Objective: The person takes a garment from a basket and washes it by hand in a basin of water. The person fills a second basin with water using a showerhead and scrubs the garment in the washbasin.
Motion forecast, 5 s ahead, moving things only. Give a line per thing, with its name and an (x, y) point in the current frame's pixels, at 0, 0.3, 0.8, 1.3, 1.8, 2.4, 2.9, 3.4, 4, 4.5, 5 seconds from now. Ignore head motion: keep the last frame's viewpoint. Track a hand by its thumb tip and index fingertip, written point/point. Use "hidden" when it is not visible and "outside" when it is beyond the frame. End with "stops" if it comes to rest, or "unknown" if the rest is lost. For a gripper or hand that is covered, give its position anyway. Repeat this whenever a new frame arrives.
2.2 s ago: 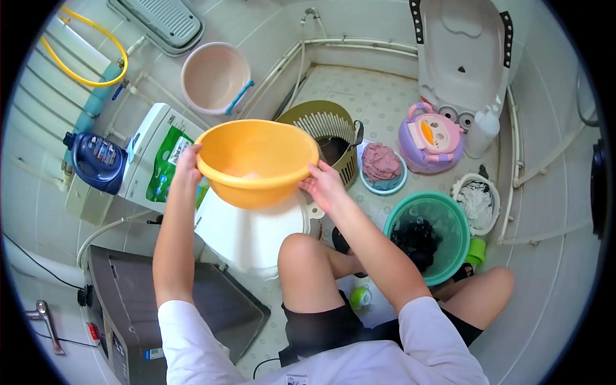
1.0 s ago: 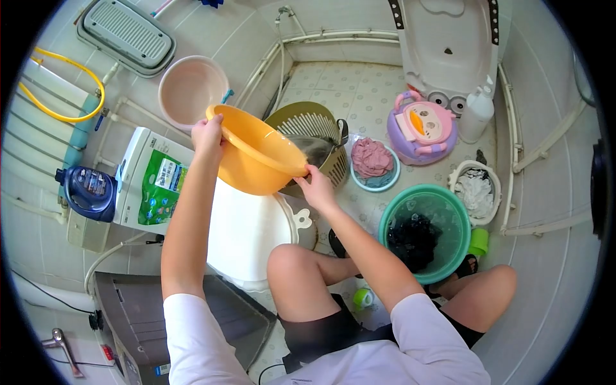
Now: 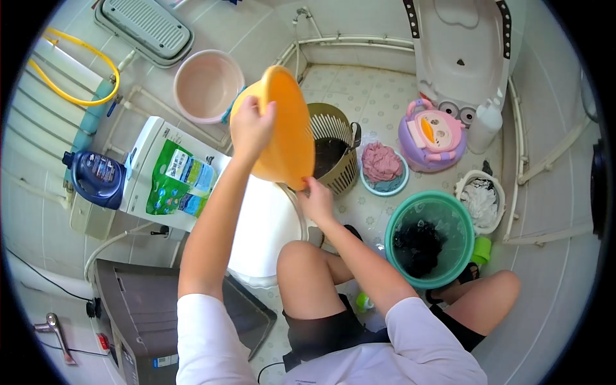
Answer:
orange plastic basin: (279, 130) (282, 152) (411, 146) (477, 151) (460, 116) hidden hidden hidden hidden outside outside
left hand: (272, 106)/(262, 104) (237, 160)/(235, 155) (360, 167)/(352, 159) (437, 193)/(437, 179) (427, 153)/(424, 141) unknown
right hand: (301, 188)/(304, 179) (333, 179)/(340, 158) (463, 175)/(465, 165) (524, 181)/(526, 172) (505, 151)/(508, 144) unknown

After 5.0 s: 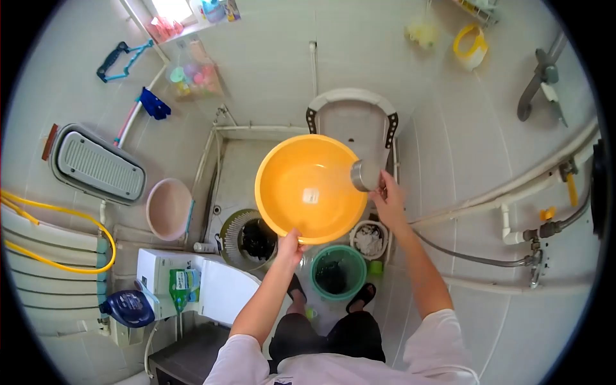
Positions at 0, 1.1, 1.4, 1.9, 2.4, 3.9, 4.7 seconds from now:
orange plastic basin: (311, 189) (324, 231) (325, 242) (320, 255) (340, 256) (321, 250) (323, 247)
chrome handheld showerhead: (366, 176) (357, 251) (358, 266) (338, 277) (334, 278) (353, 259) (346, 273)
left hand: (301, 233)/(298, 222) (308, 260)/(305, 250) (310, 269)/(303, 258) (306, 274)/(305, 261) (330, 264)/(328, 255) (301, 268)/(302, 259) (303, 266)/(301, 256)
right hand: (374, 190)/(380, 169) (355, 260)/(363, 248) (355, 272)/(365, 262) (339, 282)/(345, 269) (336, 284)/(341, 271) (348, 266)/(360, 253) (344, 271)/(344, 265)

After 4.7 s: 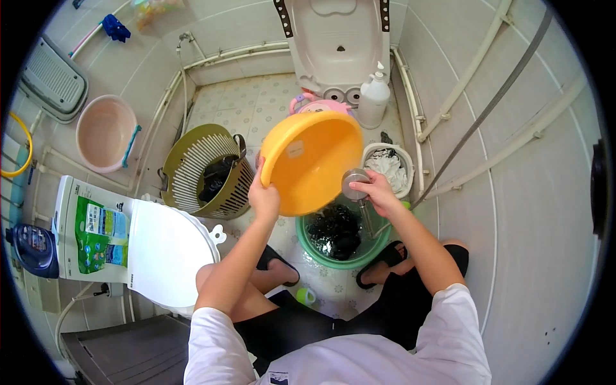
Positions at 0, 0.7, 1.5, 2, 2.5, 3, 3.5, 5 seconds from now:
orange plastic basin: (311, 163) (331, 174) (330, 198) stops
chrome handheld showerhead: (357, 185) (356, 169) (337, 185) (333, 179) (357, 192) (336, 180) (338, 185) (358, 178)
left hand: (270, 181)/(263, 158) (294, 196)/(291, 179) (319, 208)/(296, 187) (321, 201)/(328, 217) (335, 205)/(329, 222) (321, 200)/(323, 218) (322, 200)/(323, 219) (305, 208)/(288, 180)
right hand: (353, 183)/(351, 175) (353, 162)/(353, 156) (336, 179)/(333, 177) (356, 170)/(337, 173) (360, 181)/(352, 177) (382, 161)/(381, 154) unknown

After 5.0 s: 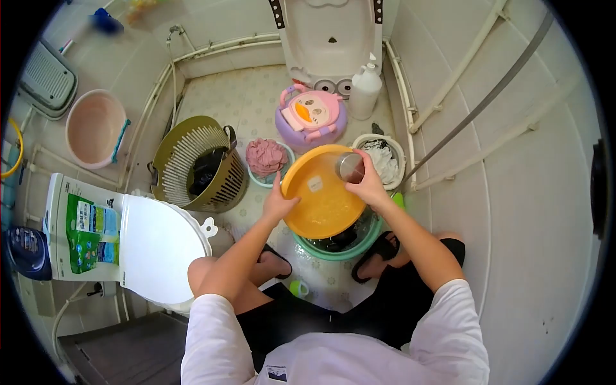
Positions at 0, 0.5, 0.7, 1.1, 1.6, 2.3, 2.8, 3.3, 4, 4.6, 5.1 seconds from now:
orange plastic basin: (324, 192) (324, 192) (330, 189) (337, 169) (309, 159) (328, 177) (322, 147) (321, 152) (325, 165) (334, 176) (327, 175)
chrome handheld showerhead: (350, 167) (351, 164) (359, 156) (365, 155) (361, 155) (354, 161) (357, 159) (356, 158) (364, 157) (373, 154) (364, 163)
left hand: (297, 199)/(280, 170) (294, 203)/(292, 191) (297, 205)/(301, 201) (307, 206)/(313, 201) (283, 183)/(266, 160) (299, 205)/(305, 200) (298, 195)/(301, 185) (298, 196)/(302, 190) (300, 203)/(304, 197) (299, 209)/(301, 200) (282, 196)/(283, 185)
right hand: (348, 184)/(355, 151) (344, 179)/(356, 145) (349, 171)/(363, 141) (359, 171)/(368, 136) (352, 169)/(366, 139) (349, 177)/(360, 144) (350, 175)/(364, 144) (349, 175)/(363, 144) (356, 172)/(370, 144) (367, 169)/(378, 142) (358, 178)/(369, 151)

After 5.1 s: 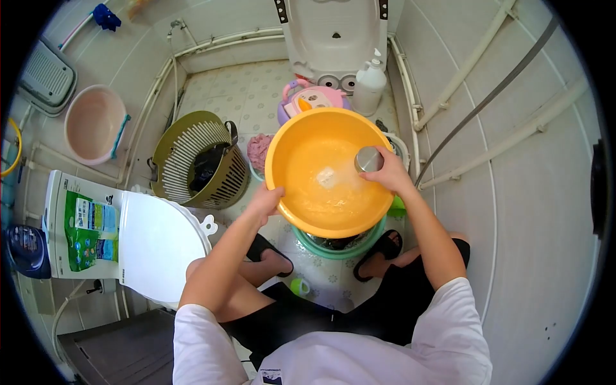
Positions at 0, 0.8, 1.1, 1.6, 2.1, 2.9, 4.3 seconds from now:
orange plastic basin: (330, 172) (344, 168) (334, 166) (332, 174) (338, 179) (338, 178) (336, 173)
chrome handheld showerhead: (369, 161) (382, 148) (374, 152) (372, 157) (377, 155) hidden hidden
left hand: (284, 193)/(285, 182) (302, 202)/(302, 191) (290, 193)/(289, 182) (285, 193)/(288, 183) (290, 199)/(292, 189) (290, 199)/(292, 188) (289, 196)/(291, 184)
right hand: (363, 176)/(374, 149) (376, 164)/(388, 134) (367, 167)/(381, 140) (363, 171)/(377, 146) (369, 170)/(383, 143) unknown

